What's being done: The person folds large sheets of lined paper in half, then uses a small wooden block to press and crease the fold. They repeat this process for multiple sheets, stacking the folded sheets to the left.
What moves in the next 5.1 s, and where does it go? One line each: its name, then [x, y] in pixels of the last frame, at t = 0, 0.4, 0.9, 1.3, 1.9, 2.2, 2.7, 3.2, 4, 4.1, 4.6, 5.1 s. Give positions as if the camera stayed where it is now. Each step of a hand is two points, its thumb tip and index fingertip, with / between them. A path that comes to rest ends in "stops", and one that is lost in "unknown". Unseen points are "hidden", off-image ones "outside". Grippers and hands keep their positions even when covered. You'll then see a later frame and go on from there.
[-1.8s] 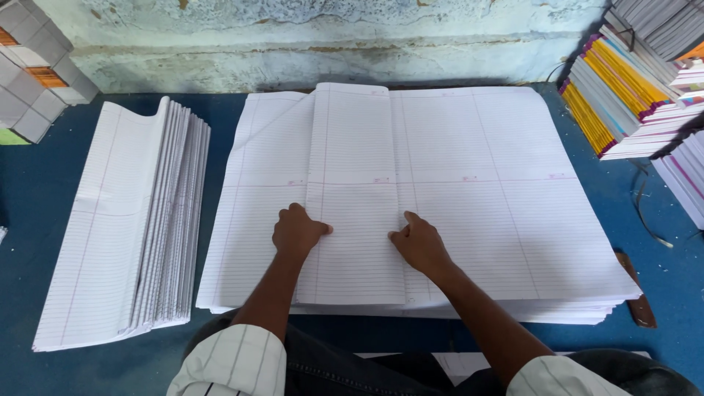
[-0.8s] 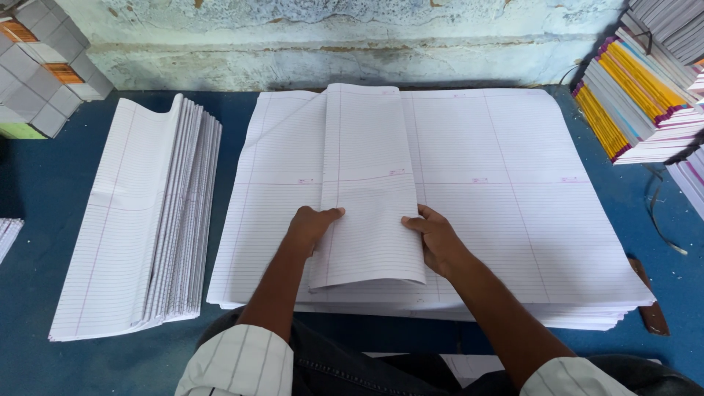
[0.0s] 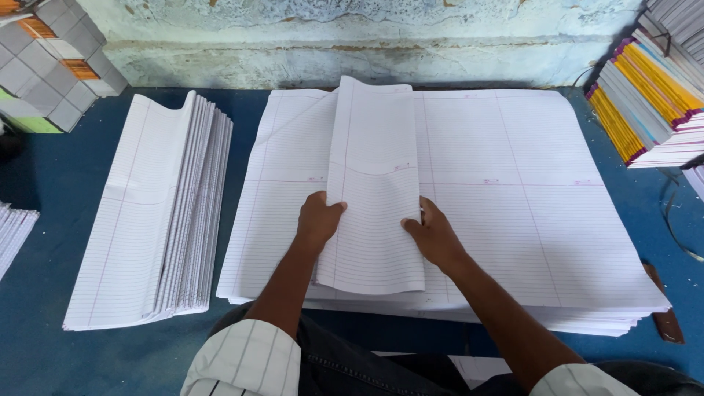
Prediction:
narrow folded bundle of lined paper: [373, 183] [357, 163] [286, 141] [229, 143] [150, 162] [135, 177] [141, 202] [142, 208] [151, 209] [151, 210] [148, 202] [148, 202]
left hand: [344, 205]/[338, 206] [321, 186]/[316, 188] [241, 163]/[242, 165] [175, 171]/[174, 174] [90, 194]/[86, 192] [78, 215]/[72, 213] [84, 239]/[71, 234] [105, 249]/[68, 236] [100, 245]/[80, 243] [100, 245]/[78, 242] [109, 227]/[66, 215] [170, 194]/[150, 175]
right hand: [402, 219]/[409, 205] [383, 203]/[391, 188] [306, 177]/[317, 158] [241, 180]/[257, 157] [131, 221]/[161, 172] [115, 241]/[158, 187] [120, 268]/[142, 221] [130, 276]/[159, 226] [133, 277]/[159, 224] [133, 279]/[160, 225] [150, 238]/[170, 203] [236, 200]/[242, 172]

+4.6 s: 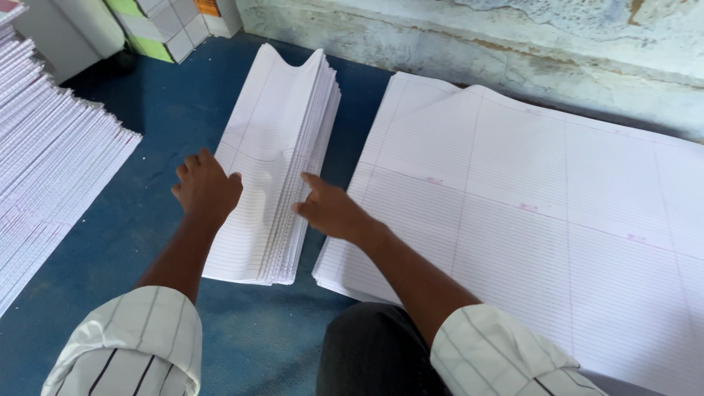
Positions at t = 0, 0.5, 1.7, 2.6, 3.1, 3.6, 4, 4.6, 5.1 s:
left hand: [236, 180]/[202, 156] [309, 166]/[295, 141] [529, 294]/[518, 279] outside/[634, 346] outside/[677, 375] outside/[698, 387] outside outside outside
right hand: [292, 207]/[307, 175] [385, 192]/[390, 164] [648, 301]/[648, 289] outside outside outside outside outside outside

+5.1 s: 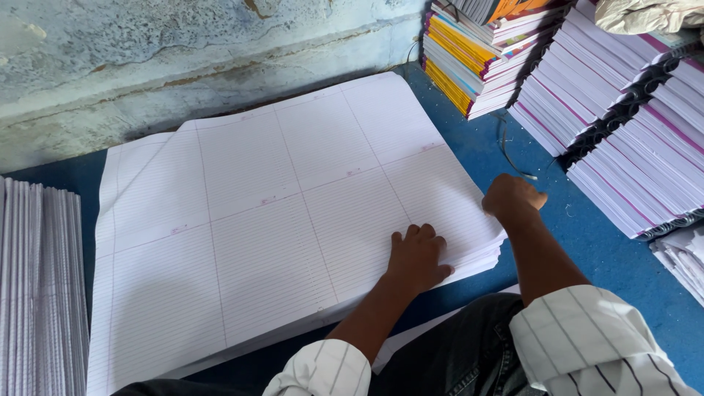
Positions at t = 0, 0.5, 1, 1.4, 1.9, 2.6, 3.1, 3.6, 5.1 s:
left hand: [450, 274]/[439, 250] [450, 223]/[447, 222] [441, 191]/[441, 192] [425, 179]/[424, 178] [406, 169]/[408, 175] [390, 153]/[400, 162] [385, 147]/[394, 155] [383, 145]/[394, 153] [429, 161]/[391, 138]
right hand: [490, 209]/[501, 200] [491, 210]/[493, 218] [496, 222]/[510, 238] [483, 219]/[491, 231] [478, 247]/[483, 247] [482, 246]/[479, 247] [485, 245]/[480, 248] [488, 245]/[487, 250] [485, 245]/[481, 250]

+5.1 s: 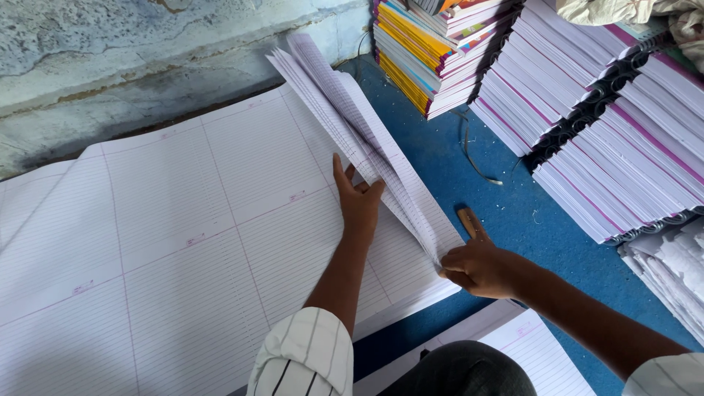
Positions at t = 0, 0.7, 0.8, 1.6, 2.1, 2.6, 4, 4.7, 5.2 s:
left hand: [380, 181]/[336, 155] [378, 166]/[374, 167] [379, 166]/[373, 167] [377, 171]/[377, 168] [375, 184]/[345, 160] [375, 173]/[380, 171] [375, 171]/[380, 179] [374, 170]/[340, 156] [387, 175]/[373, 165]
right hand: [447, 274]/[443, 278] [448, 275]/[445, 278] [448, 276]/[445, 278] [447, 274]/[443, 277] [447, 275]/[444, 279] [447, 275]/[444, 279] [443, 228]/[461, 234] [410, 174]/[415, 181] [420, 174]/[419, 183]

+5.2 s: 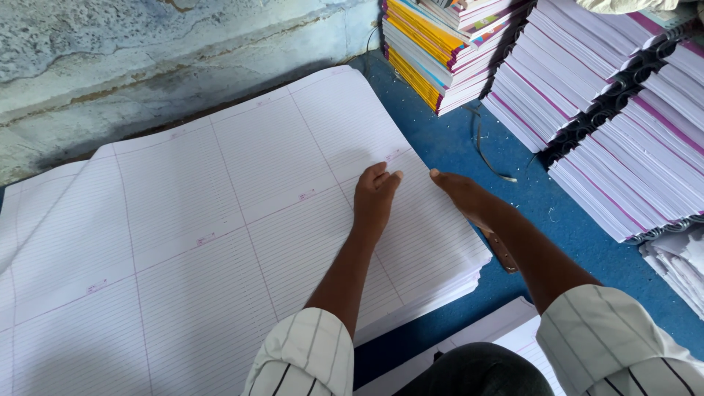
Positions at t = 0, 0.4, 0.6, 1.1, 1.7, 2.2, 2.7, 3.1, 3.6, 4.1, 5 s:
bunch of large lined paper sheets: [246, 224] [251, 222] [253, 222] [254, 221] [254, 221] [251, 223] [251, 222] [241, 227] [230, 238] [223, 240] [182, 263]
left hand: [400, 174]/[385, 164] [470, 248]/[448, 207] [476, 284]/[451, 217] [461, 277]/[446, 215] [467, 278]/[446, 217] [458, 244]/[429, 209] [402, 172]/[400, 180] [356, 162]/[346, 187] [284, 191]/[280, 203] [233, 234]/[226, 250] [145, 287]/[139, 298]
right hand: [433, 173]/[432, 182] [438, 167]/[427, 184] [439, 165]/[436, 181] [439, 165]/[433, 181] [441, 180]/[442, 187] [438, 182]/[440, 188] [416, 165]/[425, 170] [357, 185]/[372, 187] [281, 223]/[301, 219] [284, 237]/[295, 209] [253, 260]/[270, 210]

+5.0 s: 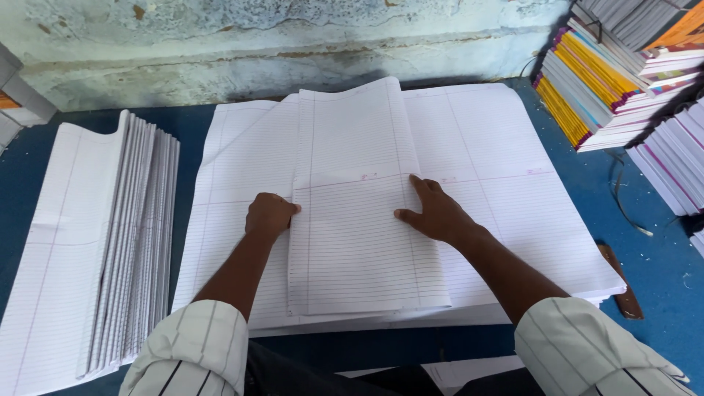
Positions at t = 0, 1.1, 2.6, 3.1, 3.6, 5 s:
bunch of large lined paper sheets: [336, 198] [290, 200] [280, 200] [280, 201] [279, 200] [288, 200]
left hand: [299, 208]/[291, 215] [217, 216]/[209, 221] [199, 219]/[191, 221] [195, 220]/[189, 221] [191, 220]/[188, 219] [266, 204]/[267, 193]
right hand: [397, 214]/[417, 178] [354, 202]/[370, 170] [353, 180]/[364, 161] [352, 180]/[362, 159] [347, 188]/[356, 160] [341, 199]/[339, 182]

